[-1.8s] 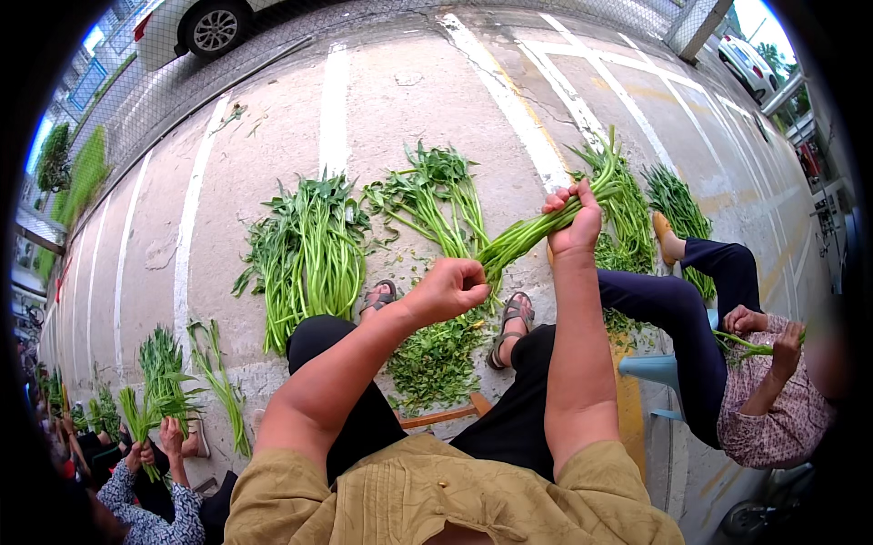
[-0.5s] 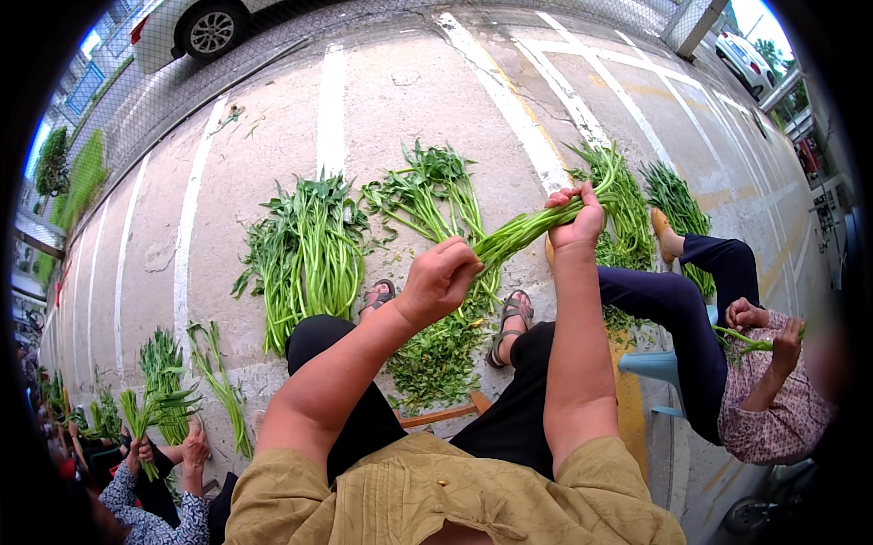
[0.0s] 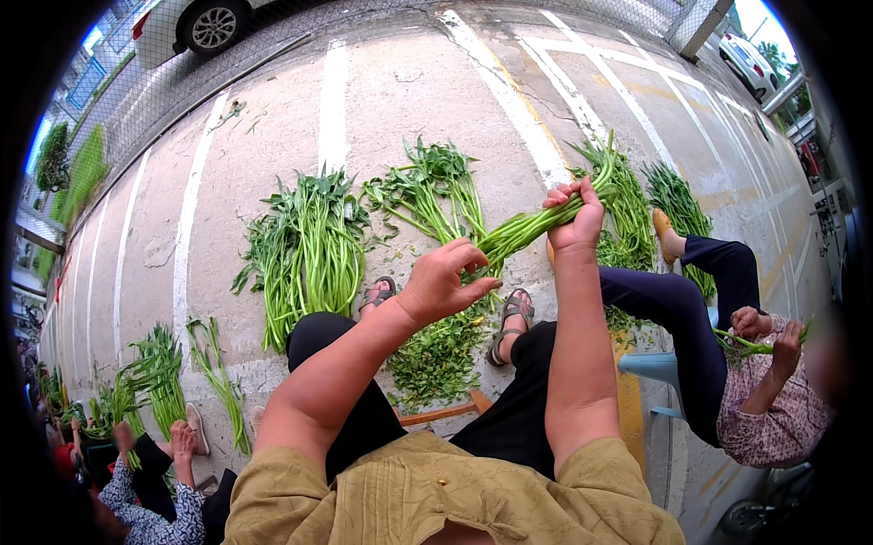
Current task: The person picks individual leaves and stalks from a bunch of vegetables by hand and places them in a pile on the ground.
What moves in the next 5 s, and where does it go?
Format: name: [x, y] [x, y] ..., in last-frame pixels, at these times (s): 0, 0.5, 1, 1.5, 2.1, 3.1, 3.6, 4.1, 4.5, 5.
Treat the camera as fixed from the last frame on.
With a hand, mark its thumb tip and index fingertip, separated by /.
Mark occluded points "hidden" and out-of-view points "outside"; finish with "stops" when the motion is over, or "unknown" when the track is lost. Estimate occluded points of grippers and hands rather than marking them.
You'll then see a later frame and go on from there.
left hand: [496, 279]/[481, 269] [481, 271]/[478, 271] [472, 304]/[474, 300] [497, 281]/[489, 264] [487, 269]/[485, 268] [473, 257]/[477, 251] [475, 258]/[478, 247] [472, 253]/[476, 246] [484, 274]/[471, 270] [484, 268]/[475, 273]
right hand: [588, 176]/[578, 189] [578, 173]/[568, 187] [588, 171]/[577, 185] [583, 170]/[571, 184] [553, 172]/[544, 187] [558, 173]/[548, 188] [559, 173]/[547, 188] [559, 175]/[547, 189] [565, 178]/[552, 189] [567, 177]/[554, 188]

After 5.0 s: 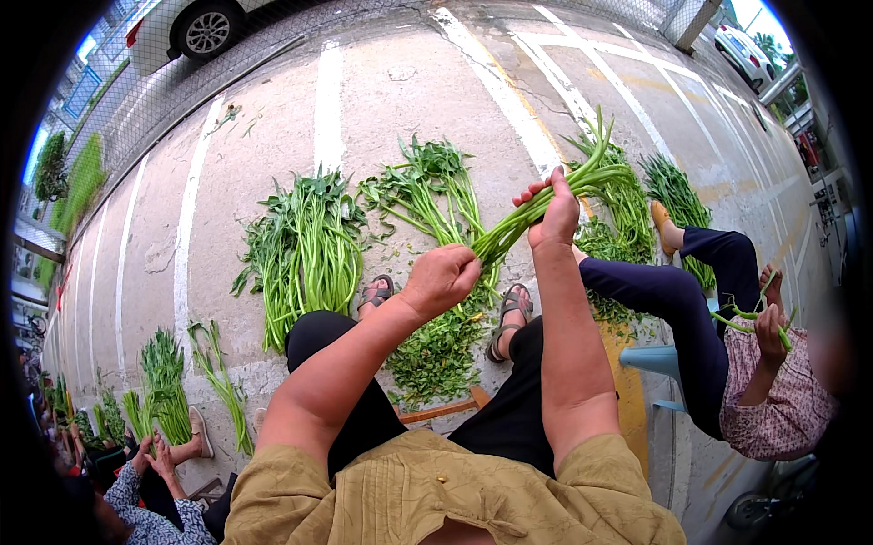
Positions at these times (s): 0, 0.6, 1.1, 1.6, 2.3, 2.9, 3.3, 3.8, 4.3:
left hand: [477, 263]/[470, 269] [474, 297]/[486, 295] [484, 263]/[485, 263] [475, 258]/[477, 264] [491, 275]/[493, 271] [479, 255]/[482, 251] [473, 251]/[486, 257] [479, 259]/[484, 264] [493, 291]/[500, 290]
right hand: [560, 169]/[547, 182] [568, 166]/[553, 183] [556, 169]/[540, 185] [551, 168]/[537, 185] [549, 167]/[539, 182] [551, 168]/[533, 185] [543, 167]/[534, 181] [541, 166]/[529, 184] [553, 165]/[544, 178]

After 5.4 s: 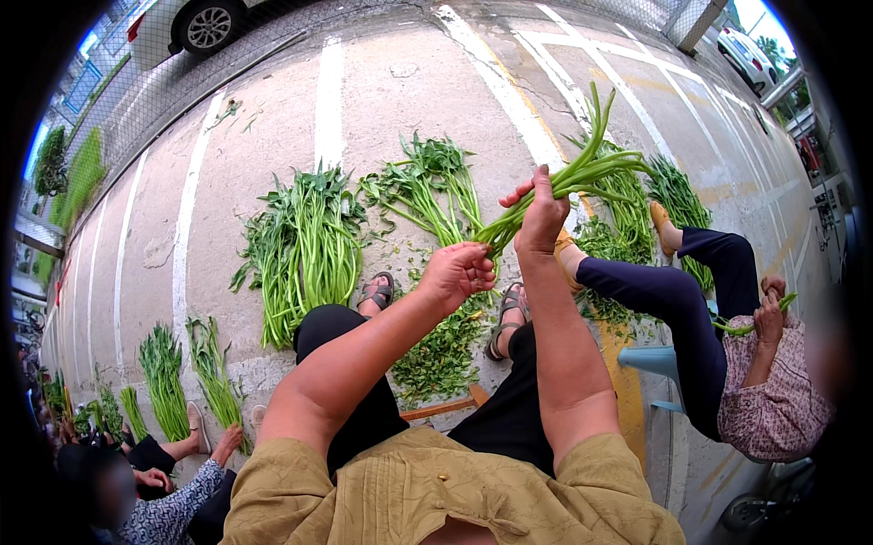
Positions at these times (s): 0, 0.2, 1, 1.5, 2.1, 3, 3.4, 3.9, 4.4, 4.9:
left hand: [481, 246]/[485, 250] [487, 250]/[490, 252] [492, 268]/[492, 274] [491, 258]/[493, 247] [480, 242]/[481, 246] [486, 262]/[494, 252] [476, 233]/[482, 232] [474, 233]/[477, 233] [509, 308]/[514, 310] [505, 308]/[498, 310]
right hand: [545, 165]/[534, 182] [544, 166]/[536, 181] [541, 170]/[534, 184] [558, 168]/[547, 181] [544, 170]/[534, 186] [561, 168]/[545, 186] [542, 171]/[529, 188] [537, 172]/[524, 188] [570, 167]/[552, 181] [572, 168]/[554, 183]

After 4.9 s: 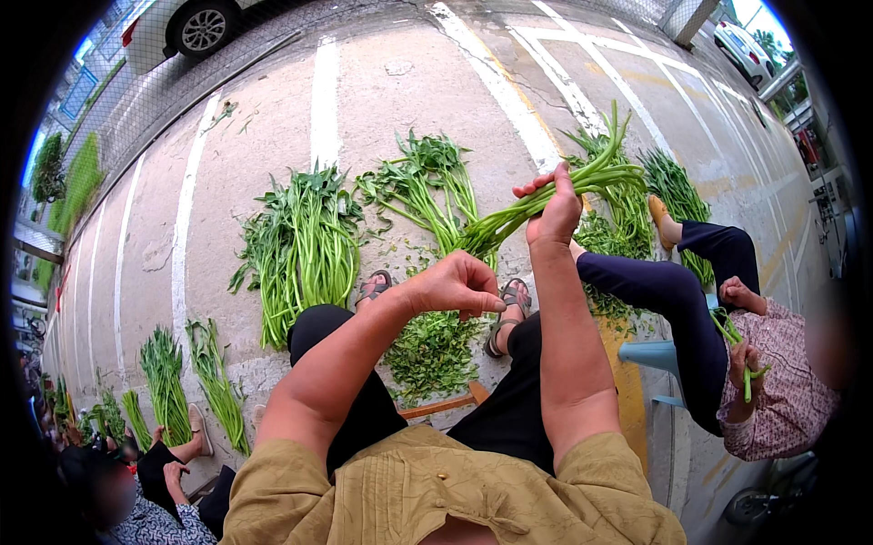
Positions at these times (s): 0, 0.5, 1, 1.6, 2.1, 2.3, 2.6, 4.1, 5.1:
bunch of green water spinach stalks: [544, 199] [473, 212] [440, 218] [391, 208] [377, 212] [374, 214] [377, 211] [377, 200] [358, 190]
left hand: [501, 306]/[494, 308] [452, 201]/[459, 203] [459, 205]/[462, 213] [365, 156]/[373, 167] [335, 150]/[348, 162] [334, 150]/[345, 165] [333, 151]/[345, 167] [350, 157]/[360, 172] [369, 149]/[360, 167]
right hand: [567, 163]/[549, 179] [455, 202]/[451, 209] [442, 239]/[440, 226] [502, 188]/[493, 187] [486, 202]/[488, 214] [467, 211]/[468, 214] [438, 246]/[442, 245] [439, 231]/[433, 210] [426, 232]/[435, 222]

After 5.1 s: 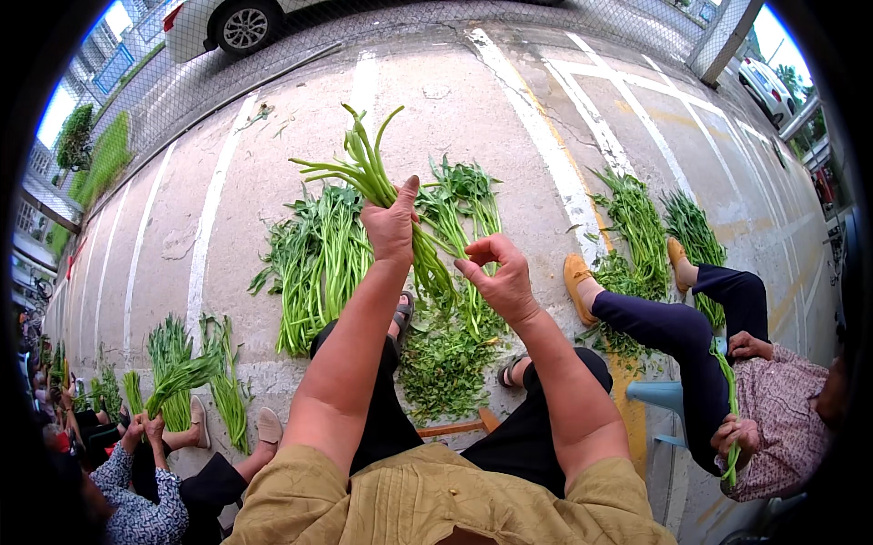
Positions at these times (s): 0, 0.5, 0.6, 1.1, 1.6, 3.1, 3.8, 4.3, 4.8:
bunch of green water spinach stalks: [400, 215] [399, 217] [396, 215] [377, 213] [368, 213] [394, 221] [390, 217] [383, 217] [381, 215]
left hand: [414, 177]/[403, 193] [416, 178]/[405, 195] [415, 176]/[402, 193] [382, 168]/[371, 185] [368, 167]/[357, 184] [384, 167]/[384, 200] [385, 168]/[384, 195] [388, 168]/[382, 189] [390, 168]/[380, 186]
right hand: [461, 263]/[470, 254] [454, 270]/[456, 270] [456, 267]/[459, 267] [480, 256]/[461, 266] [473, 294]/[458, 284] [461, 277]/[460, 264] [478, 264]/[476, 265] [472, 269]/[469, 271] [475, 270]/[471, 275]

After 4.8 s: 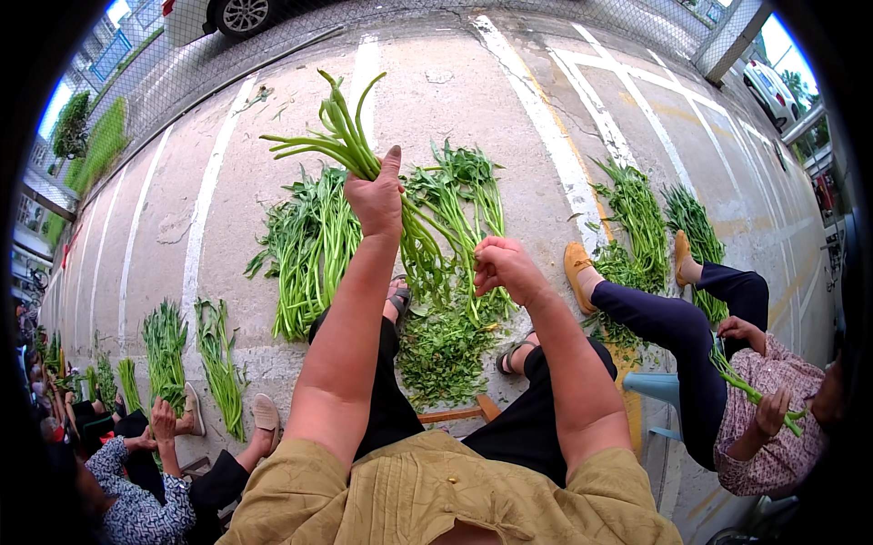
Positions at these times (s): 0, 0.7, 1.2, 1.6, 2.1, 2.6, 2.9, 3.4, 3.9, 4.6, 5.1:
bunch of green water spinach stalks: [386, 193] [379, 195] [393, 195] [392, 194] [407, 195] [394, 195] [392, 195] [402, 195] stops
left hand: [396, 145]/[386, 163] [376, 144]/[366, 161] [394, 145]/[385, 162] [400, 145]/[388, 161] [421, 152]/[411, 172] [400, 147]/[389, 165] [397, 147]/[386, 164] [409, 147]/[397, 163] stops
right hand: [480, 252]/[476, 257] [466, 265]/[471, 266] [462, 254]/[463, 252] [471, 256]/[471, 260] [475, 265]/[474, 270] [479, 297]/[471, 294] [481, 270]/[485, 261] [461, 255]/[462, 250] [468, 259]/[467, 263] [460, 257]/[466, 252] [466, 247]/[467, 252]

